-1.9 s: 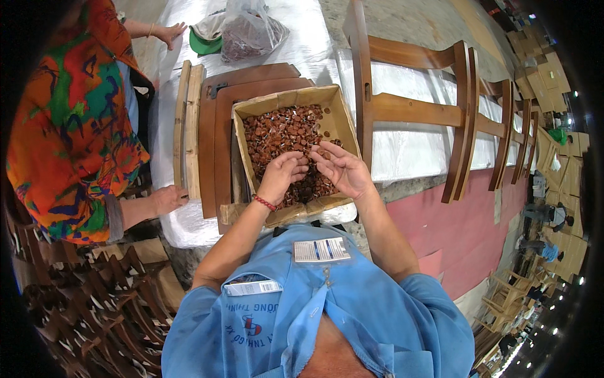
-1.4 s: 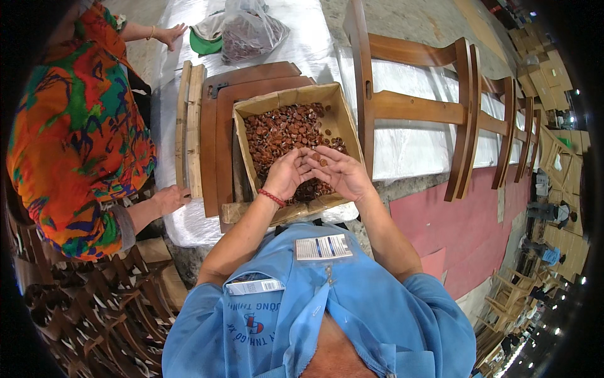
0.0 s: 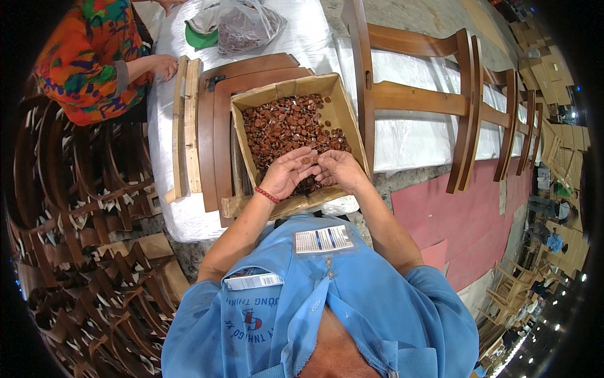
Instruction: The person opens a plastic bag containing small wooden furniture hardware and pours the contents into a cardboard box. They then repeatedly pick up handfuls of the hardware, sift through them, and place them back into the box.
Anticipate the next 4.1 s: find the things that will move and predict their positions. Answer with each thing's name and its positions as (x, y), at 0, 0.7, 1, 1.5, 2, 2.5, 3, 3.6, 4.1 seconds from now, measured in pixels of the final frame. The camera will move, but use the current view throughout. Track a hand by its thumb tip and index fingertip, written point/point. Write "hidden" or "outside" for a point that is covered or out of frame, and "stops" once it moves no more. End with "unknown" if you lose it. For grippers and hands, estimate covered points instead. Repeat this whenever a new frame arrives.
left hand: (300, 164)/(310, 149) (298, 166)/(307, 145) (301, 161)/(308, 149) (304, 165)/(309, 164) (272, 159)/(279, 160) (280, 166)/(288, 165) (283, 169)/(290, 166) (278, 171)/(283, 168) (251, 171)/(256, 165)
right hand: (319, 158)/(317, 162) (317, 159)/(316, 163) (315, 161)/(317, 163) (313, 172)/(312, 165) (318, 157)/(338, 140) (327, 120)/(330, 112) (355, 168)/(349, 161) (340, 170)/(341, 160) (309, 173)/(326, 160)

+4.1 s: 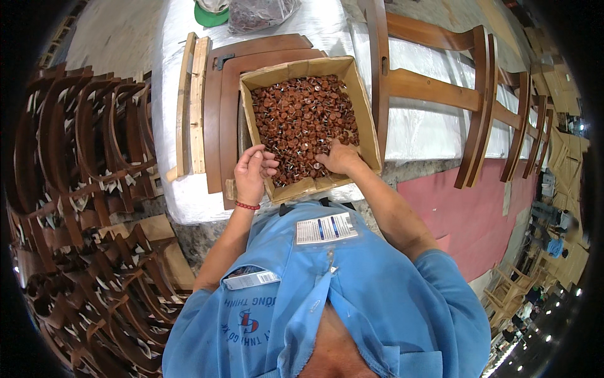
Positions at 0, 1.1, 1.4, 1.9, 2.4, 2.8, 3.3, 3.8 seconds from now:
left hand: (258, 152)/(264, 147) (257, 155)/(263, 150) (256, 151)/(262, 146) (253, 150)/(258, 144) (251, 150)/(257, 143) (251, 151)/(257, 144) (239, 153)/(246, 148) (240, 151)/(248, 148)
right hand: (318, 158)/(335, 145) (357, 145)/(353, 141) (352, 145)/(349, 140) (325, 160)/(328, 157) (280, 152)/(284, 157) (278, 133)/(269, 140) (341, 114)/(336, 112) (374, 146)/(367, 140)

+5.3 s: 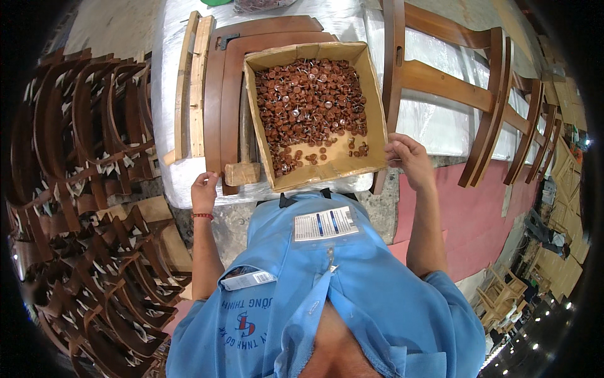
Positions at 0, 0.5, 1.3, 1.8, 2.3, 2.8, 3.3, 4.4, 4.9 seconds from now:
open cardboard box of hardware: (315, 112) (315, 112) (315, 114) (318, 105) (317, 114) (317, 120) (321, 125) (316, 114) (316, 114)
left hand: (216, 173)/(215, 176) (221, 172)/(212, 178) (227, 188)/(221, 197) (262, 149)/(252, 154) (274, 162)/(261, 170) (263, 131)/(254, 141) (260, 144)/(255, 150) (267, 121)/(252, 133) (262, 167)/(270, 162)
right hand: (397, 142)/(389, 137) (282, 175)/(277, 160) (376, 139)/(379, 126) (392, 129)/(394, 123) (385, 144)/(387, 139) (378, 119)/(379, 111) (393, 132)/(394, 119) (344, 74)/(346, 69) (342, 71)/(342, 68)

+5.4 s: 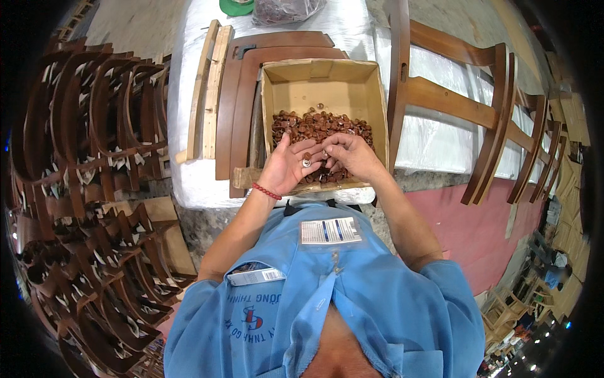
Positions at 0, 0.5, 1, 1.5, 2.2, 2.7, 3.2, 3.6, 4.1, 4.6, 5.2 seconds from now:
handful of brown furniture glides: hidden hidden hidden hidden hidden (347, 147) (349, 144) (322, 167) (322, 187) (299, 178) (295, 169)
left hand: (284, 133)/(313, 144) (288, 135)/(317, 143) (291, 135)/(320, 144) (288, 139)/(310, 146) (280, 162)/(290, 162) (279, 152)/(289, 152) (321, 155)/(328, 161) (312, 144)/(332, 151) (325, 173)/(332, 182) (298, 161)/(308, 171) (289, 153)/(304, 157)
right hand: (328, 147)/(323, 150) (332, 161)/(323, 157) (338, 160)/(327, 155) (356, 152)/(349, 147) (319, 161)/(317, 142) (350, 146)/(342, 135) (365, 135)/(347, 132) (337, 164)/(325, 156) (287, 142)/(286, 135) (335, 115)/(331, 118) (360, 121)/(357, 122)

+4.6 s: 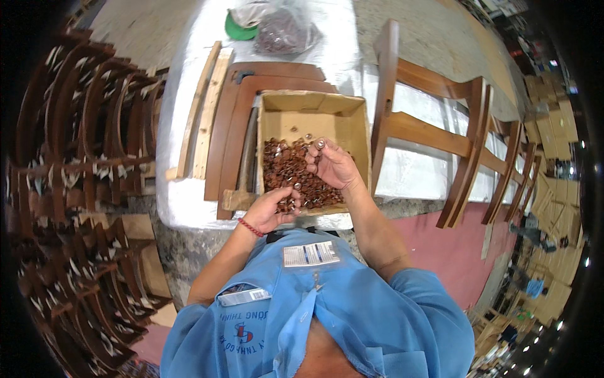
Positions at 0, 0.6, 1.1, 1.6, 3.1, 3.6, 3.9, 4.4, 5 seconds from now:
handful of brown furniture glides: (287, 203) (283, 194) (286, 187) (285, 193) (288, 189) (290, 190) (287, 191) stops
left hand: (287, 187)/(296, 196) (279, 179)/(293, 183) (273, 172)/(291, 168) (280, 178)/(292, 178) (279, 175)/(296, 172) (285, 181)/(296, 174) (271, 170)/(297, 173) (263, 167)/(298, 173) (284, 178)/(297, 180)
right hand: (325, 145)/(321, 147) (347, 151)/(344, 152) (329, 164)/(321, 163) (303, 151)/(300, 150) (323, 178)/(322, 175) (317, 181)/(313, 181) (309, 184)/(305, 184) (312, 182)/(308, 182) (339, 170)/(334, 169)

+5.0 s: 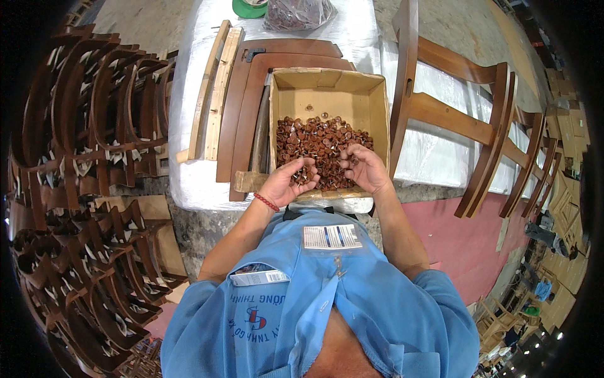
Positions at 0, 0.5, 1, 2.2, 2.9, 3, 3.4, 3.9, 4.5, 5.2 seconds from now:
right hand: (356, 151)/(351, 150) (297, 147)/(296, 134) (326, 159)/(327, 153) (337, 158)/(348, 148) (359, 132)/(359, 132) (361, 134)/(361, 134) (362, 139)/(363, 137) (339, 121)/(333, 114) (332, 99)/(336, 94) (345, 113)/(347, 109)

